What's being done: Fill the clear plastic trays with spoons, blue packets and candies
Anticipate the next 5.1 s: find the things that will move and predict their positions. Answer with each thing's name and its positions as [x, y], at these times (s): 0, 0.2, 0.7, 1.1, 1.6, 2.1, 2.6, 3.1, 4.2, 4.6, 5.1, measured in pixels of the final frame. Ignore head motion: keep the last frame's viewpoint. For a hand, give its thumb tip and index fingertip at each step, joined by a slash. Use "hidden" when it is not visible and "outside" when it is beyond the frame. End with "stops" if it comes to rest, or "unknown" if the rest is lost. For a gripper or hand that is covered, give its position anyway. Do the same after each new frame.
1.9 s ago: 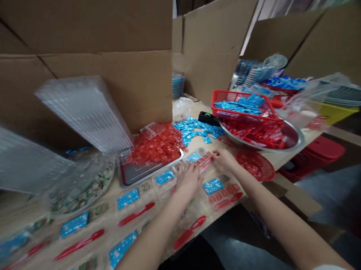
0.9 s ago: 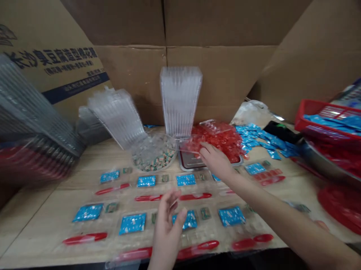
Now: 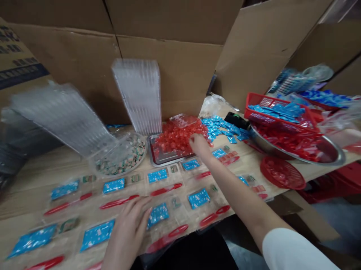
red wrapped candy: hidden hidden hidden hidden [172, 187] [172, 196] [173, 206] stops
red wrapped candy: hidden hidden hidden hidden hidden hidden [168, 165] [173, 218] [167, 208] stops
red wrapped candy: hidden hidden hidden hidden hidden hidden hidden hidden [165, 182] [166, 210] [163, 210]
left hand: [149, 208]/[152, 197] [158, 180]/[163, 174] [166, 165]/[169, 163] [156, 229]/[161, 213] [158, 236]/[161, 214] [158, 234]/[161, 213] [153, 220]/[156, 204] [167, 229]/[169, 227] [156, 213]/[156, 201] [162, 218]/[165, 216] [159, 242]/[163, 234]
right hand: [191, 140]/[192, 138] [209, 143]/[208, 137] [197, 138]/[195, 133] [178, 154]/[176, 153] [176, 184]/[172, 181] [176, 203]/[171, 201] [167, 166]/[169, 170] [176, 215]/[171, 212] [167, 184]/[165, 171] [169, 211]/[167, 204] [158, 212]/[156, 216]

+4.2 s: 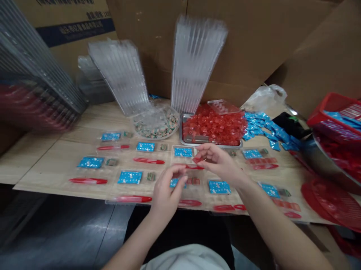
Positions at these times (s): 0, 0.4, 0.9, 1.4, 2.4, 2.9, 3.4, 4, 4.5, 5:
red wrapped candy: [197, 160] [193, 184] [187, 183] [182, 183] stops
red wrapped candy: hidden hidden hidden hidden [181, 163] [188, 171] [188, 183] [177, 203] hidden hidden
left hand: [183, 182]/[185, 173] [188, 189]/[190, 188] [177, 205]/[182, 201] [177, 206]/[184, 202] [179, 166]/[177, 158] [186, 173]/[188, 167] [187, 186]/[186, 179] [177, 206]/[179, 198] [183, 206]/[179, 195] [172, 207]/[177, 205]
right hand: [199, 162]/[198, 150] [196, 185]/[193, 179] [182, 183]/[179, 185] [194, 140]/[193, 138] [183, 163]/[184, 164] [193, 177]/[191, 181] [196, 189]/[193, 194] [183, 211]/[180, 218] [182, 214]/[174, 211] [174, 181]/[170, 178]

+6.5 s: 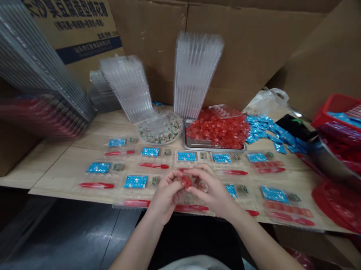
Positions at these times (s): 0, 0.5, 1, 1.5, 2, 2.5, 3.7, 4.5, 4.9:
clear plastic candy tray: hidden hidden [185, 190] [227, 168] [233, 162] [229, 164] stops
red wrapped candy: [200, 187] [200, 187] [200, 187] [248, 176] [247, 165] hidden hidden [243, 167] [243, 167]
red wrapped candy: [193, 186] [193, 186] [193, 186] [238, 175] [239, 165] hidden hidden [237, 167] [237, 167]
red wrapped candy: [185, 186] [185, 186] [185, 186] [229, 175] [233, 163] hidden hidden [230, 166] [230, 166]
red wrapped candy: hidden hidden [176, 184] [218, 174] hidden hidden hidden [224, 166] [224, 166]
red wrapped candy: [186, 181] [177, 183] [169, 184] [210, 174] hidden hidden hidden [217, 166] [217, 166]
left hand: [188, 181]/[182, 178] [169, 214]/[174, 205] [164, 205]/[168, 208] [217, 153]/[213, 153] [228, 165]/[229, 157] [230, 179]/[235, 162] [176, 170]/[178, 165] [198, 193]/[195, 187] [196, 196]/[198, 194]
right hand: [189, 188]/[184, 174] [175, 184]/[170, 180] [228, 178]/[220, 166] [251, 172]/[246, 169] [255, 172]/[254, 160] [255, 165]/[250, 161] [210, 138]/[207, 135] [202, 188]/[198, 186] [205, 193]/[201, 189]

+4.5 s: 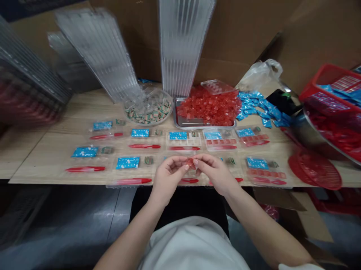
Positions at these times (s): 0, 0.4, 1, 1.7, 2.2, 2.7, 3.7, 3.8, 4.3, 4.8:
red wrapped candy: [190, 163] [191, 162] [194, 167] [195, 167] [200, 162] [199, 162] [261, 144] [245, 148] [226, 160] hidden
left hand: [190, 166]/[187, 161] [188, 169]/[190, 167] [195, 167]/[191, 168] [196, 165]/[193, 168] [196, 170]/[198, 162] [188, 171]/[193, 166] [186, 181]/[193, 174] [198, 176]/[202, 169] [216, 165]/[217, 164] [183, 135]/[187, 134]
right hand: [193, 160]/[190, 160] [197, 165]/[192, 162] [199, 172]/[193, 163] [198, 171]/[201, 165] [202, 166]/[204, 162] [202, 166]/[201, 161] [265, 148]/[263, 139] [248, 156]/[248, 144] [234, 162]/[232, 151] [273, 134]/[269, 134]

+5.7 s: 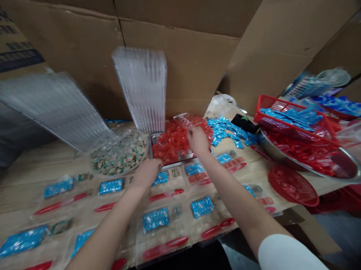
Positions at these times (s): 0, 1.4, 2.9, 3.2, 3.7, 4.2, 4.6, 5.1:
red wrapped candy: hidden hidden hidden hidden [190, 170] [180, 205] [169, 212] [169, 212]
left hand: [159, 167]/[162, 170] [192, 175]/[187, 173] [185, 193]/[185, 189] [189, 153]/[192, 151] [186, 169]/[187, 170] [158, 262]/[166, 248] [155, 258]/[167, 246] [155, 256]/[163, 247]
right hand: [188, 134]/[186, 133] [292, 184]/[285, 178] [289, 183]/[285, 178] [270, 178]/[267, 175] [195, 173]/[191, 166] [184, 208]/[176, 204] [168, 216]/[166, 218] [171, 159]/[170, 157]

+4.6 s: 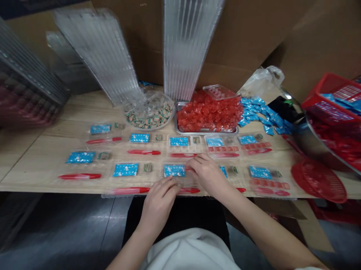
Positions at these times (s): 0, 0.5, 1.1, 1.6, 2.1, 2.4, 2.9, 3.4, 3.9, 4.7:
red wrapped candy: hidden hidden [198, 138] [200, 181] [195, 168] [195, 167] [195, 167] [195, 167] [195, 167] hidden
left hand: [175, 193]/[185, 189] [175, 192]/[181, 189] [179, 176]/[181, 167] [192, 181]/[192, 183] [179, 192]/[184, 190] [178, 191]/[183, 189] [177, 192]/[183, 191] [176, 191]/[182, 190] [176, 191]/[183, 189] [185, 164]/[183, 152]
right hand: [188, 169]/[186, 171] [195, 127]/[194, 125] [199, 136]/[199, 135] [207, 180]/[203, 176] [195, 171]/[196, 169] [195, 126]/[195, 122] [179, 172]/[177, 173] [182, 167]/[181, 169] [190, 132]/[189, 131] [190, 161]/[185, 156]

